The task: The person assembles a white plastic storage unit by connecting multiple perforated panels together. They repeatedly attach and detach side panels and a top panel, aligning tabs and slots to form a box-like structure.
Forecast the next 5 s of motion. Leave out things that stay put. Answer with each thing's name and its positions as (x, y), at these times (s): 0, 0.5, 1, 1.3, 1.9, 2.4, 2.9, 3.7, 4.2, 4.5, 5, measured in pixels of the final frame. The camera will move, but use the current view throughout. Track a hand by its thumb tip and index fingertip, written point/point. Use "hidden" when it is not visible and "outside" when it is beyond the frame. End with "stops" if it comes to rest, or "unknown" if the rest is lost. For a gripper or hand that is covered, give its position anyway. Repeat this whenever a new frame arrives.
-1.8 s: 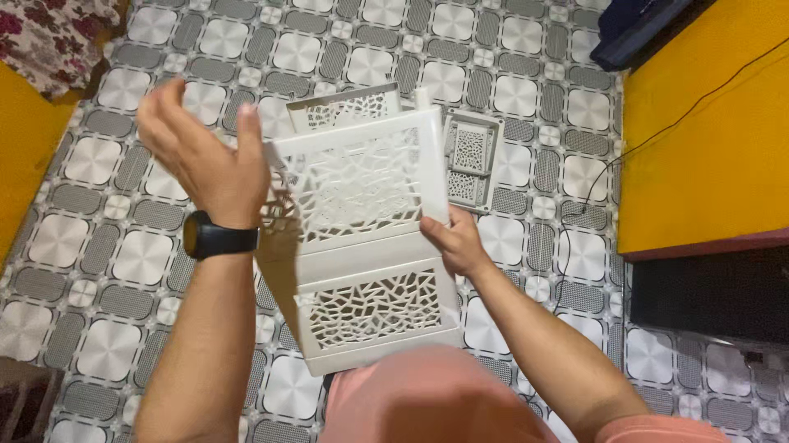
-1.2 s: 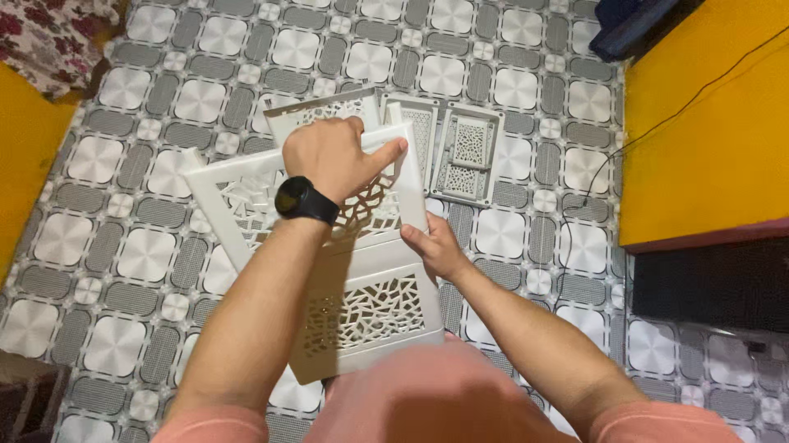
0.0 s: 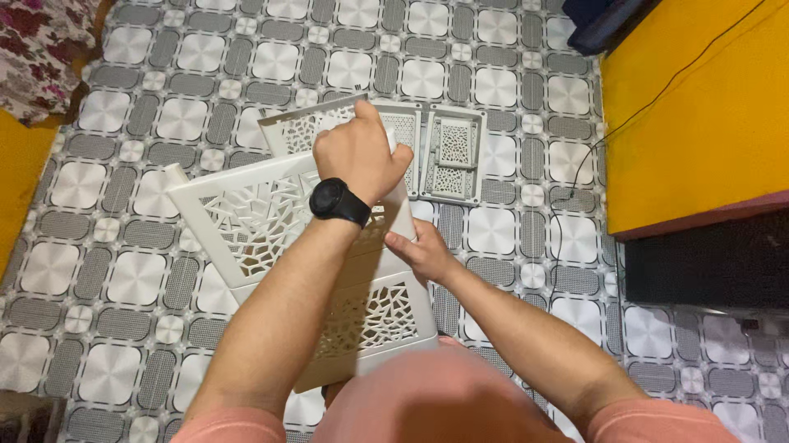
white perforated plastic storage rack: (323, 256) (323, 258) (318, 258) (316, 259) (316, 262) (338, 254) (347, 242) (343, 238) (353, 242) (354, 246) (362, 237)
left hand: (398, 144)/(364, 124) (397, 146)/(361, 121) (390, 145)/(354, 123) (388, 145)/(348, 110) (398, 138)/(363, 124) (342, 161)/(267, 104) (294, 233)/(275, 216) (314, 231)/(290, 215) (317, 229)/(295, 212) (282, 138)/(263, 141) (282, 133)/(271, 140)
right hand: (389, 234)/(385, 230) (394, 199)/(391, 191) (404, 240)/(411, 215) (383, 290)/(403, 243) (401, 188)/(395, 171) (423, 185)/(406, 188) (436, 157)/(454, 147) (260, 158)/(271, 140) (322, 196)/(331, 154) (310, 201)/(313, 145) (338, 153)/(369, 145)

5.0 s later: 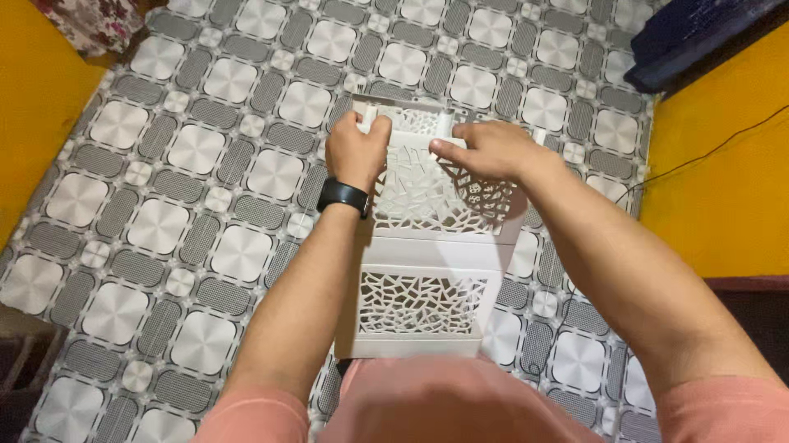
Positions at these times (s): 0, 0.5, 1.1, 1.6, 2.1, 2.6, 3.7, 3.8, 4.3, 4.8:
white perforated plastic storage rack: (432, 236) (431, 240) (418, 251) (393, 237) (380, 231) (353, 238) (359, 241) (361, 245) (355, 230) (351, 235)
left hand: (381, 122)/(364, 126) (380, 122)/(361, 122) (407, 120)/(362, 74) (514, 160)/(470, 149) (499, 135)/(454, 125) (450, 136)/(412, 131) (459, 138)/(427, 133) (460, 137)/(427, 133) (446, 120)/(410, 111) (445, 123)/(410, 115)
right hand: (433, 152)/(454, 150) (564, 136)/(579, 128) (510, 190)/(504, 187) (473, 217)/(471, 202) (453, 235)/(444, 232) (454, 168)/(429, 172) (425, 254)/(421, 235) (426, 254)/(422, 235) (446, 262)/(427, 262) (446, 256)/(441, 261)

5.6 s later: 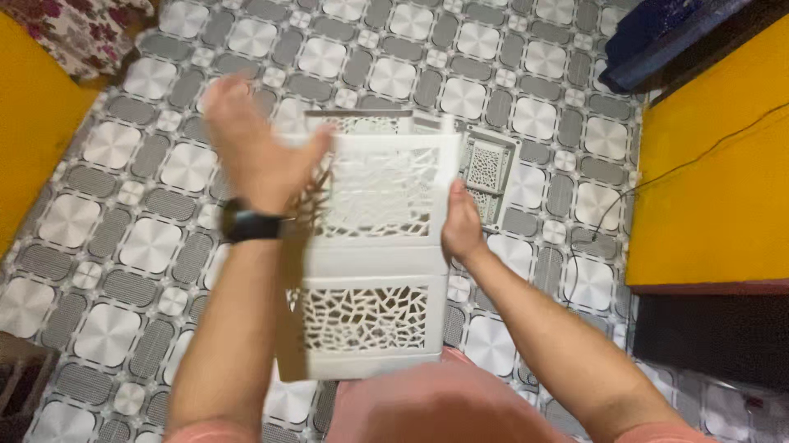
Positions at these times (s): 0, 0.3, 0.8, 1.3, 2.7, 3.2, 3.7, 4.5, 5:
white perforated plastic storage rack: (367, 250) (378, 239) (403, 240) (406, 234) (398, 241) (397, 238) (393, 241) (405, 243) (411, 252)
left hand: (332, 140)/(261, 94) (324, 224)/(317, 207) (375, 228)/(364, 223) (377, 228)/(361, 212) (415, 224)/(359, 155) (417, 225)/(362, 154) (417, 157)/(370, 130) (444, 187)/(423, 136) (437, 197)/(420, 137)
right hand: (456, 185)/(434, 185) (477, 171)/(455, 177) (346, 125)/(377, 112) (337, 154)/(383, 141) (349, 121)/(369, 89) (370, 141)/(409, 144) (408, 88)/(404, 108) (540, 100)/(538, 95) (542, 157)/(507, 169)

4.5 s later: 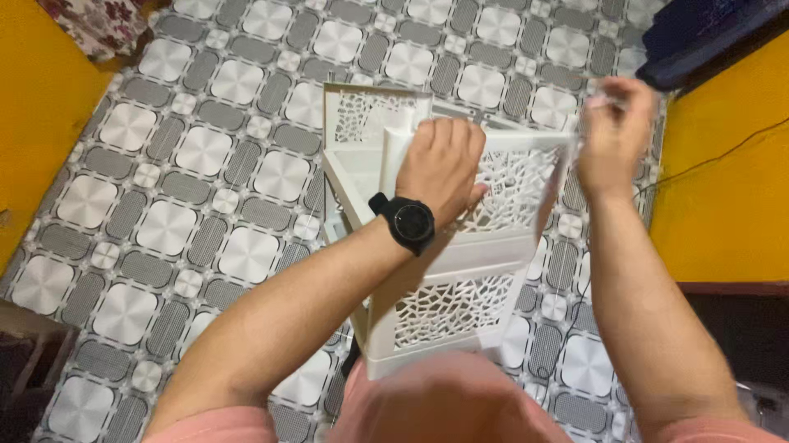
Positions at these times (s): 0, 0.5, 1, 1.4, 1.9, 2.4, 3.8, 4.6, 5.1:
left hand: (480, 190)/(463, 137) (473, 200)/(461, 138) (485, 198)/(456, 147) (480, 196)/(459, 138) (472, 198)/(441, 153) (474, 198)/(445, 151) (492, 193)/(488, 165) (490, 208)/(487, 153) (476, 198)/(443, 168)
right hand: (585, 104)/(581, 99) (576, 162)/(536, 173) (578, 136)/(589, 129) (499, 133)/(493, 133) (493, 69)/(499, 71) (483, 114)/(492, 123) (517, 106)/(534, 105) (495, 121)/(501, 125) (496, 90)/(511, 92)

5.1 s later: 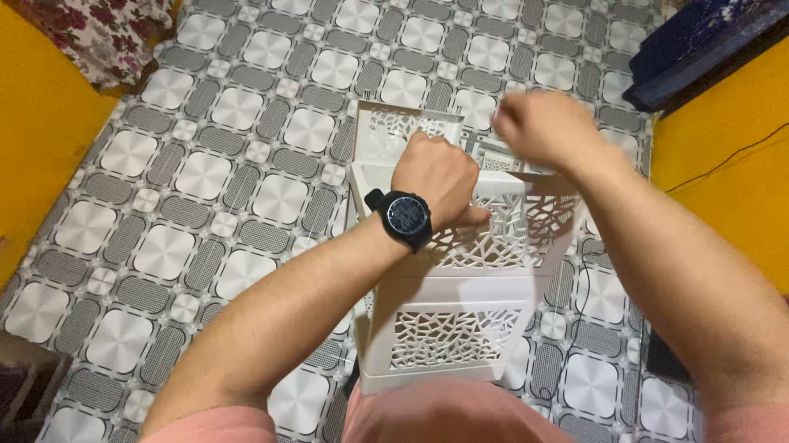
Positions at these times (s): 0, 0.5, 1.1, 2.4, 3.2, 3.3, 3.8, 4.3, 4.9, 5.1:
white perforated plastic storage rack: (451, 271) (453, 271) (465, 268) (508, 197) (511, 237) (535, 250) (585, 354) (573, 414) (582, 418) (588, 431)
left hand: (479, 221)/(446, 191) (480, 221)/(445, 191) (485, 227)/(442, 189) (383, 224)/(368, 217) (411, 234)/(421, 227) (421, 236)/(435, 229) (440, 298)/(463, 298) (413, 350)/(422, 327) (412, 369)/(423, 339) (437, 420)/(431, 361)
right hand: (494, 116)/(507, 118) (485, 129)/(490, 133) (523, 207)/(505, 210) (530, 237)/(519, 236) (496, 233)/(495, 199) (473, 162)/(482, 126) (503, 236)/(516, 202) (498, 271)/(524, 246) (470, 273)/(469, 255) (473, 270)/(470, 254)

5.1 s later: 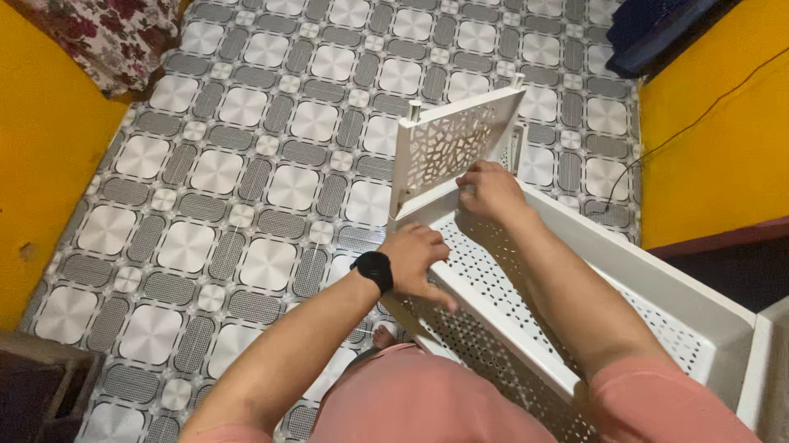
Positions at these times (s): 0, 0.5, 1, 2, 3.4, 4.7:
white perforated plastic storage rack: (573, 299) (559, 300) (549, 289) (565, 298) (562, 295) (561, 304)
left hand: (445, 304)/(435, 263) (438, 258)/(432, 244) (443, 256)/(428, 207) (434, 238)/(426, 198) (438, 231)/(436, 198) (427, 251)/(423, 220)
right hand: (463, 194)/(460, 183) (433, 215)/(422, 208) (454, 179)/(491, 171) (462, 174)/(494, 182) (446, 177)/(484, 188) (441, 215)/(438, 205)

